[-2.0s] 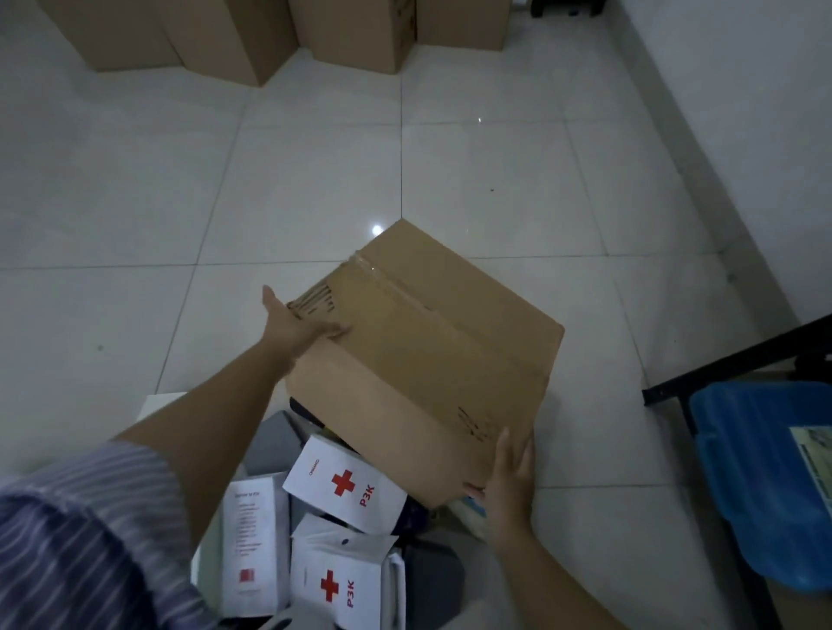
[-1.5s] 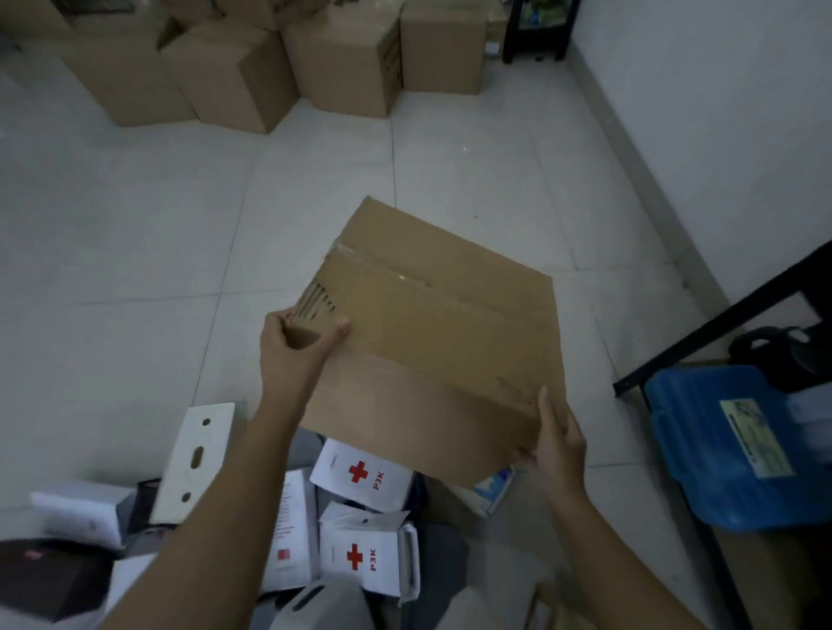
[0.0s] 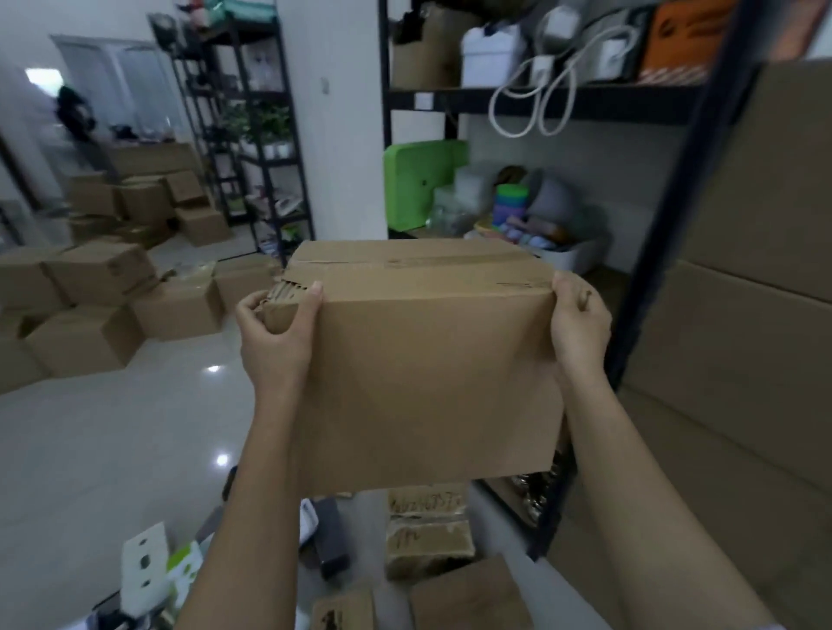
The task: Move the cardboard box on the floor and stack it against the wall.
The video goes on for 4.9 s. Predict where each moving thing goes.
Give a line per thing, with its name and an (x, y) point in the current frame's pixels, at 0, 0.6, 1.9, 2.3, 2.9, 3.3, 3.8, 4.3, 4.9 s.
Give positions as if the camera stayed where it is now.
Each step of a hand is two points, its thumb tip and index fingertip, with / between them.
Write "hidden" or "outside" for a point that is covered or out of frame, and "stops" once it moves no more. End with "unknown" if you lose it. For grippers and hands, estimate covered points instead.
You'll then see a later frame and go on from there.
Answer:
large plain cardboard box: (422, 366) (781, 441) hidden hidden hidden hidden hidden hidden hidden
left hand: (314, 286)/(274, 292) (637, 253)/(516, 193) unknown
right hand: (564, 274)/(566, 278) outside unknown

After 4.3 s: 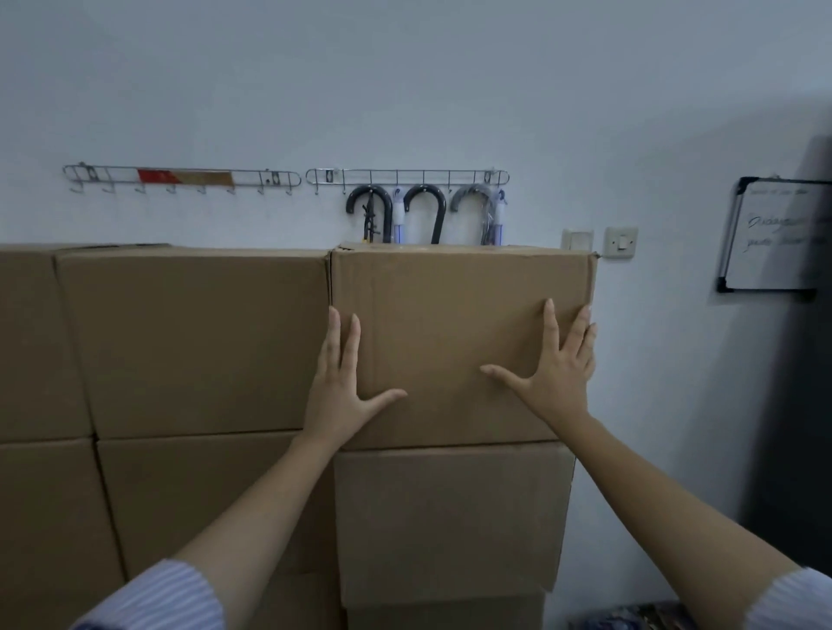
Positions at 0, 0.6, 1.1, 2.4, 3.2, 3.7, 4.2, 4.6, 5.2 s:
large plain cardboard box: (460, 347) (313, 246) stops
left hand: (405, 392)/(351, 315) (219, 480)/(180, 431) outside outside outside outside unknown
right hand: (483, 367)/(551, 304) (305, 433)/(311, 404) outside outside outside outside outside outside outside

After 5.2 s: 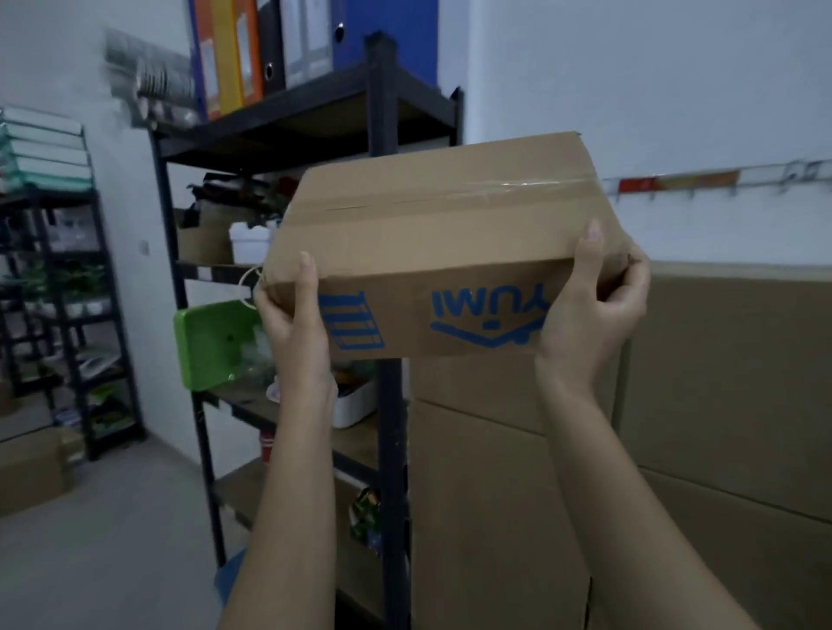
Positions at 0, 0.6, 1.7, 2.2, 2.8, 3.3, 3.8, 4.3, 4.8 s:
cardboard box with blue YUMI logo: (445, 249) (564, 200) (499, 220) (490, 218) (506, 216) stops
left hand: (304, 262)/(273, 263) (475, 188)/(416, 192) (471, 251)/(415, 212) (464, 257)/(411, 226) (423, 342)/(389, 295) (205, 572)/(185, 512) outside outside outside
right hand: (600, 227)/(598, 236) (720, 159)/(737, 174) (551, 238)/(634, 198) (549, 240)/(630, 201) (477, 347)/(515, 301) (292, 547)/(329, 489) outside outside outside

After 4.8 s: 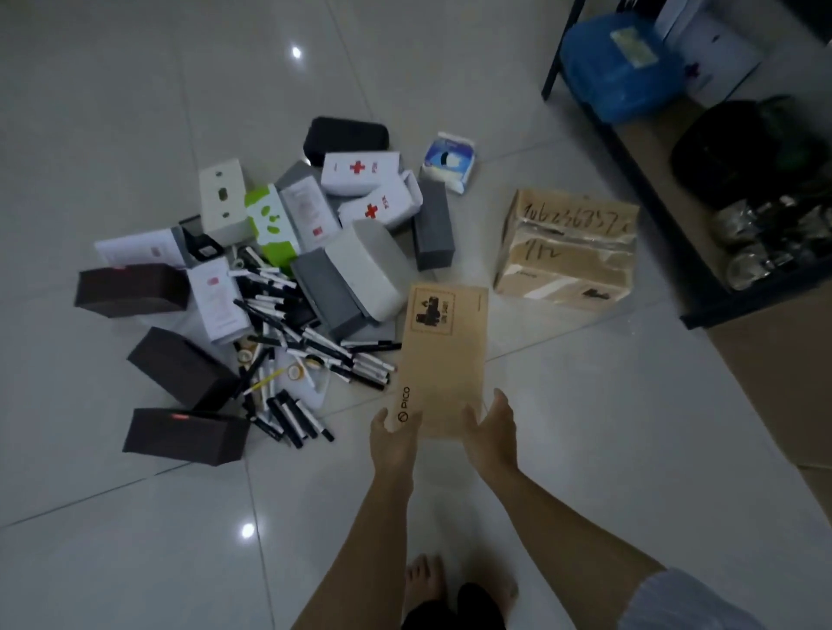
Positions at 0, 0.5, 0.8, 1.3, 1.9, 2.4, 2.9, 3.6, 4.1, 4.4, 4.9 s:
clean PICO cardboard box: (442, 360) (451, 358) (458, 350) hidden hidden hidden hidden hidden hidden hidden hidden
left hand: (418, 408)/(384, 409) (440, 411)/(420, 403) (461, 382)/(449, 374) outside unknown
right hand: (465, 400)/(496, 387) (484, 387)/(497, 390) (515, 384)/(526, 391) (725, 119)/(704, 140) unknown

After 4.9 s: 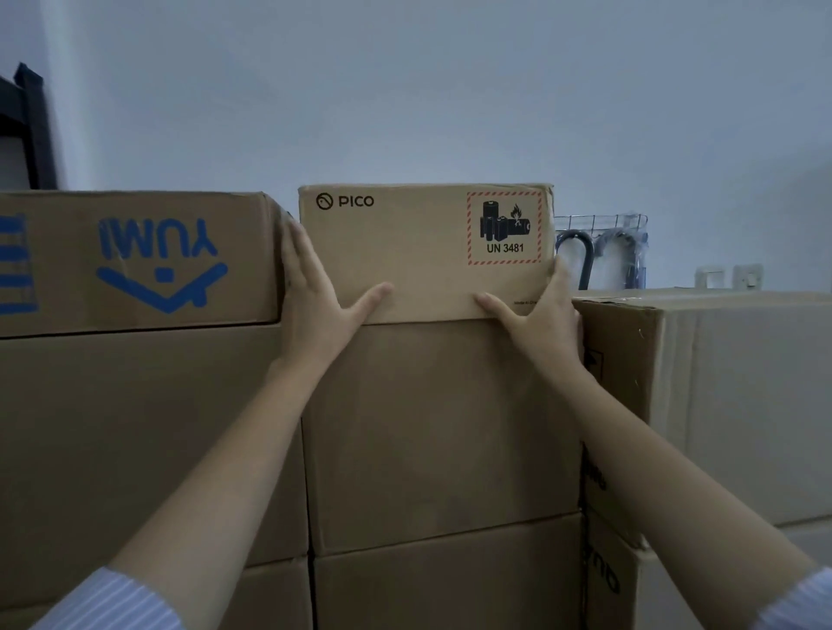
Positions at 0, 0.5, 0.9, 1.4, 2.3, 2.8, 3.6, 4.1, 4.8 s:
left hand: (393, 285)/(294, 217) (401, 317)/(313, 243) (396, 318)/(310, 257) (379, 335)/(309, 290) outside unknown
right hand: (476, 291)/(558, 248) (495, 297)/(561, 261) (497, 298)/(560, 264) (496, 311)/(559, 264) outside unknown

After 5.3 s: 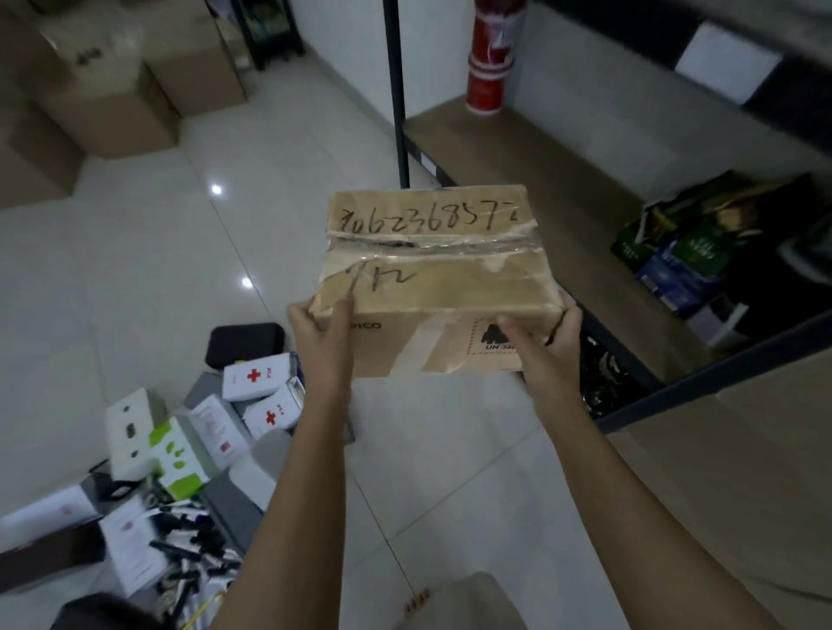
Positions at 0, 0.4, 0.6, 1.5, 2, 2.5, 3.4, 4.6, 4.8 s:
worn taped PICO box with handwriting: (435, 281) (512, 144) outside hidden hidden hidden hidden hidden hidden
left hand: (343, 296)/(325, 305) (248, 11)/(223, 93) unknown
right hand: (497, 320)/(538, 293) outside unknown

